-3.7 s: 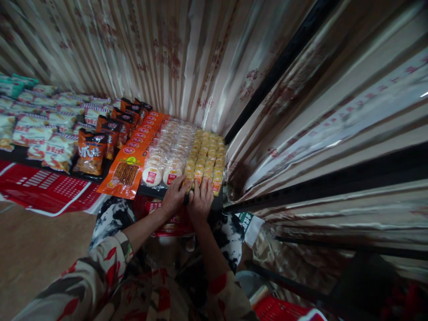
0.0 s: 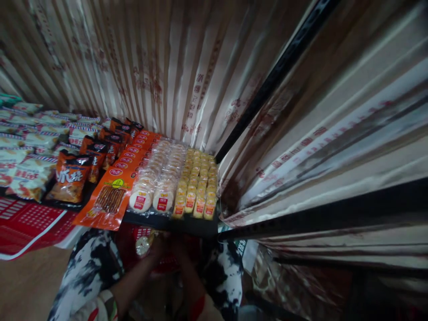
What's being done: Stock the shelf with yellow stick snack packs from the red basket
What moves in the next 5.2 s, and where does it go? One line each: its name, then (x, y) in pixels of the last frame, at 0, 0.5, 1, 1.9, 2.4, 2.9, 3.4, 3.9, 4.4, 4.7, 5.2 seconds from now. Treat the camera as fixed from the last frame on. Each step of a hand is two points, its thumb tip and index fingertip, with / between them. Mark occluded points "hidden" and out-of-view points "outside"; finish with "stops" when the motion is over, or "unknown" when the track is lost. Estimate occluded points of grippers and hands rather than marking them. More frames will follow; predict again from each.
yellow stick snack pack: hidden (162, 245) (167, 249) (184, 227) (189, 219) (191, 213) (190, 210) (189, 210) stops

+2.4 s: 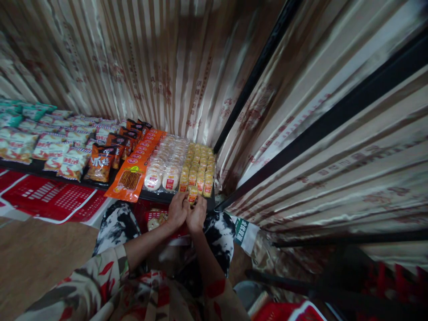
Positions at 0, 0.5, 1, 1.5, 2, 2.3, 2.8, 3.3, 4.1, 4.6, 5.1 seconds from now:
yellow stick snack pack: (193, 194) (193, 190) (193, 188) stops
right hand: (189, 201)/(196, 193) (190, 196)/(199, 188) (191, 194)/(197, 188) (191, 193)/(197, 189) (192, 196)/(191, 194) (195, 197)/(194, 194) (199, 193)/(203, 184) (198, 191)/(206, 183) (198, 191)/(205, 183) (198, 191)/(206, 183) (196, 194)/(202, 185)

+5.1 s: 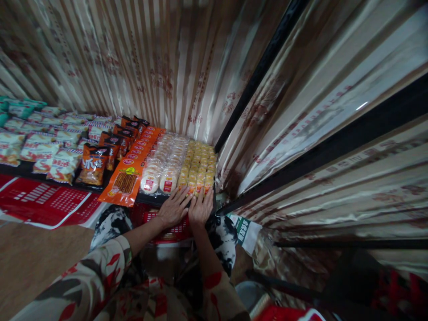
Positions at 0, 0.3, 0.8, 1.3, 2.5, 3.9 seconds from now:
left hand: (188, 210)/(193, 195) (189, 210)/(193, 196) (189, 210)/(193, 196) (189, 210)/(194, 195) (189, 210)/(194, 196) (178, 220)/(185, 209)
right hand: (196, 197)/(202, 187) (196, 198)/(202, 187) (196, 197)/(202, 188) (196, 197)/(203, 188) (206, 191)/(213, 183) (192, 212)/(195, 200)

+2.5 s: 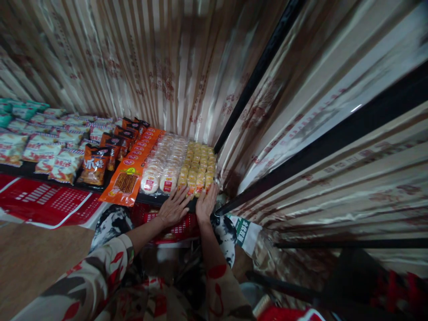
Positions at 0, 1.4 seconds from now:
left hand: (189, 210)/(193, 196) (177, 220)/(185, 209)
right hand: (206, 191)/(213, 184) (191, 212)/(195, 200)

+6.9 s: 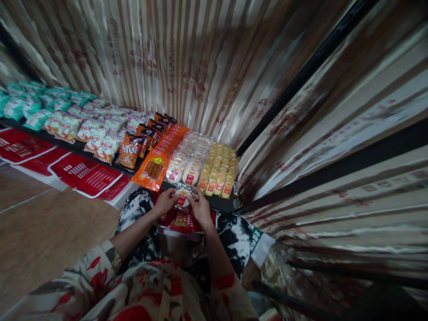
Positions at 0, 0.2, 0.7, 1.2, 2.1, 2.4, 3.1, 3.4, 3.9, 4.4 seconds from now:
round white rice cracker pack: (183, 197) (183, 193) (186, 186) (188, 183) stops
left hand: (179, 196)/(178, 196) (179, 191)/(178, 192) (181, 184)/(180, 185) (183, 182)/(181, 181) (185, 189)/(190, 181) (185, 189)/(191, 182) (186, 189)/(191, 183) (185, 191)/(190, 184) (185, 190)/(190, 184) (181, 194)/(187, 188)
right hand: (189, 196)/(190, 188) (190, 196)/(194, 186) (191, 198)/(190, 189) (188, 200)/(186, 189) (188, 199)/(187, 188) (188, 199)/(187, 188) (189, 198)/(188, 187) (189, 199)/(187, 188) (189, 199)/(188, 188) (189, 202)/(184, 194)

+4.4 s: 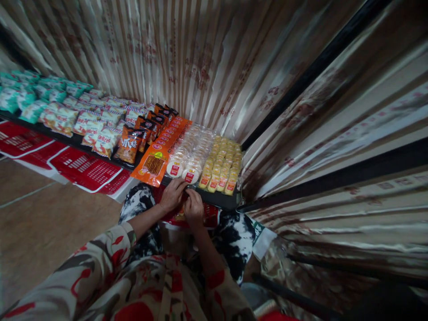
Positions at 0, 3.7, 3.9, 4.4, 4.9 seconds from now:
yellow stick snack pack: (179, 217) (188, 209) (190, 209) (207, 207) (219, 197)
left hand: (183, 190)/(189, 184) (185, 210)/(185, 206) (188, 210)/(188, 205) (202, 205)/(202, 202) (211, 200)/(214, 194)
right hand: (191, 199)/(186, 190) (186, 217)/(187, 212) (190, 216)/(191, 211) (205, 213)/(207, 207) (215, 204)/(221, 198)

